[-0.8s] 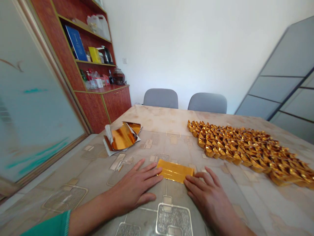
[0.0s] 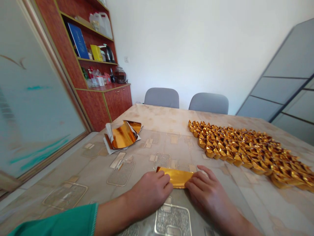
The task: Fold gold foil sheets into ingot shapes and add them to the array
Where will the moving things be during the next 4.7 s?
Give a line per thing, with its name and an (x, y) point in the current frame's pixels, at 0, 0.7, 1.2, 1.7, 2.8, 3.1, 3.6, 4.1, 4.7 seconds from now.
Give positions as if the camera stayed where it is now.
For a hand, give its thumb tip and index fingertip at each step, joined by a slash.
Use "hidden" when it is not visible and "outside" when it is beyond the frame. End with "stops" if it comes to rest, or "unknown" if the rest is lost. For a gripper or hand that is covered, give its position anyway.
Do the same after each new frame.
gold foil sheet: (176, 178) (176, 183) (172, 177) (173, 176) (169, 177) (168, 177) (168, 177) (167, 177) (169, 179)
left hand: (169, 189)/(166, 191) (159, 214)/(162, 196) (161, 190)/(158, 192) (156, 179)/(157, 181) (158, 174)/(156, 173) (158, 173)/(155, 172) (165, 187)/(165, 186) (161, 194)/(171, 189) (161, 195)/(173, 191)
right hand: (187, 185)/(186, 191) (203, 212)/(196, 196) (172, 195)/(173, 196) (173, 186)/(172, 193) (172, 180)/(172, 185) (172, 179)/(169, 180) (172, 179)/(169, 179) (171, 183)/(168, 179) (174, 189)/(166, 184)

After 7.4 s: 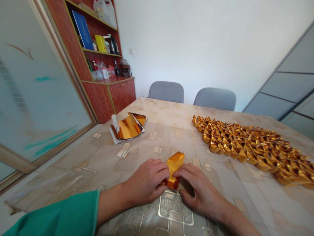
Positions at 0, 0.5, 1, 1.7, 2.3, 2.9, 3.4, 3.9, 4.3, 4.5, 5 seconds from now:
gold foil sheet: (174, 170) (172, 165) (171, 165) (172, 163) (172, 162) (173, 163) (171, 164) (172, 165) (174, 167) (177, 166) (172, 169)
left hand: (166, 185)/(166, 184) (162, 180)/(161, 182) (160, 179)/(160, 176) (161, 180)/(165, 180) (164, 181)/(164, 181) (161, 186)/(171, 181) (153, 188)/(168, 186) (155, 186)/(170, 182) (159, 181)/(169, 180) (159, 185)/(172, 179) (162, 180)/(167, 174)
right hand: (183, 190)/(173, 181) (173, 174)/(175, 180) (173, 173)/(175, 178) (172, 172)/(174, 175) (170, 170)/(173, 173) (175, 170)/(179, 170) (177, 172)/(178, 174) (178, 173)/(179, 174) (184, 177)/(185, 179) (190, 164)/(189, 164) (183, 175)/(182, 178)

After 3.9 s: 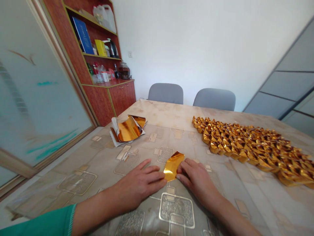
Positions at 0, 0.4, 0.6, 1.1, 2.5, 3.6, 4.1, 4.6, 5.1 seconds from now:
gold foil sheet: (173, 167) (175, 169) (177, 168) (172, 171) (171, 172) (168, 170) (170, 173) (169, 175) (170, 178)
left hand: (156, 189)/(170, 185) (159, 183)/(169, 182) (160, 188)/(172, 182) (163, 183)/(167, 177) (166, 173)/(171, 157) (152, 158)/(156, 158) (161, 176)/(165, 166) (158, 176)/(166, 165) (160, 178)/(163, 169)
right hand: (178, 175)/(179, 176) (184, 179)/(186, 181) (191, 165)/(190, 166) (184, 177)/(183, 180) (183, 176)/(177, 168) (171, 186)/(163, 184) (178, 177)/(170, 171) (181, 180)/(179, 175) (181, 180)/(177, 177)

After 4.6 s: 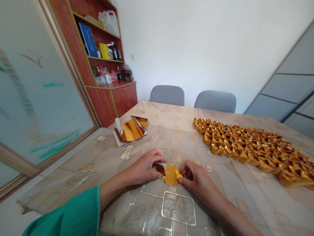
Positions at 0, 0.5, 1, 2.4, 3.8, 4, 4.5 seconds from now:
left hand: (160, 175)/(168, 165) (162, 177)/(165, 168) (167, 170)/(168, 177) (165, 181)/(172, 179) (166, 185)/(176, 179) stops
right hand: (183, 179)/(180, 175) (183, 179)/(179, 176) (188, 181)/(185, 186) (180, 170)/(180, 172) (181, 170)/(180, 171) (179, 172)/(178, 175) (181, 172)/(181, 171)

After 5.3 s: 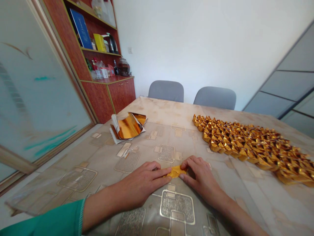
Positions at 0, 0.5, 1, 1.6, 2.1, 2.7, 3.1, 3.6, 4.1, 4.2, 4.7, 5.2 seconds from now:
gold foil sheet: (177, 172) (175, 172) (175, 172) (175, 171) (180, 167) (181, 171) (179, 167) (180, 165) (182, 152) (179, 154) (173, 158) (174, 163)
left hand: (157, 186)/(173, 180) (156, 185)/(173, 181) (163, 186)/(170, 185) (168, 176)/(171, 171) (174, 166)/(173, 170) (180, 173)/(177, 173) (175, 166)/(175, 167) (172, 165)/(174, 165) (177, 161)/(176, 165) (181, 165)/(180, 163) (173, 157)/(172, 157) (177, 162)/(173, 156)
right hand: (182, 172)/(182, 172) (186, 170)/(183, 171) (185, 171)/(184, 170) (186, 170)/(182, 170) (189, 164)/(186, 168) (182, 170)/(182, 174) (186, 166)/(186, 171) (188, 165)/(187, 170) (192, 160)/(191, 165) (189, 163)/(187, 165) (182, 173)/(174, 162) (181, 173)/(173, 167)

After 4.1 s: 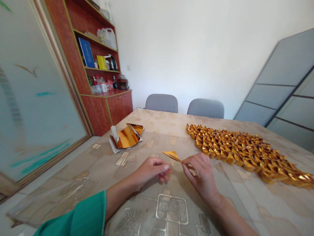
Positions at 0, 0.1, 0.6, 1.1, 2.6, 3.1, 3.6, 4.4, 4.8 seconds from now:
gold foil sheet: (175, 157) (172, 159) (167, 163) (168, 167) (168, 164) (170, 165) (169, 164) (169, 166) (168, 166)
left hand: (171, 165)/(170, 170) (173, 167)/(173, 167) (167, 161)/(167, 162) (170, 166)/(167, 161) (173, 173)/(171, 167) stops
right hand: (183, 164)/(183, 168) (181, 166)/(179, 168) (176, 176)/(168, 167) (174, 175)/(167, 170) (174, 170)/(175, 176) (175, 167)/(177, 175) (172, 170)/(175, 174) (170, 174)/(177, 172) (173, 170)/(177, 174)

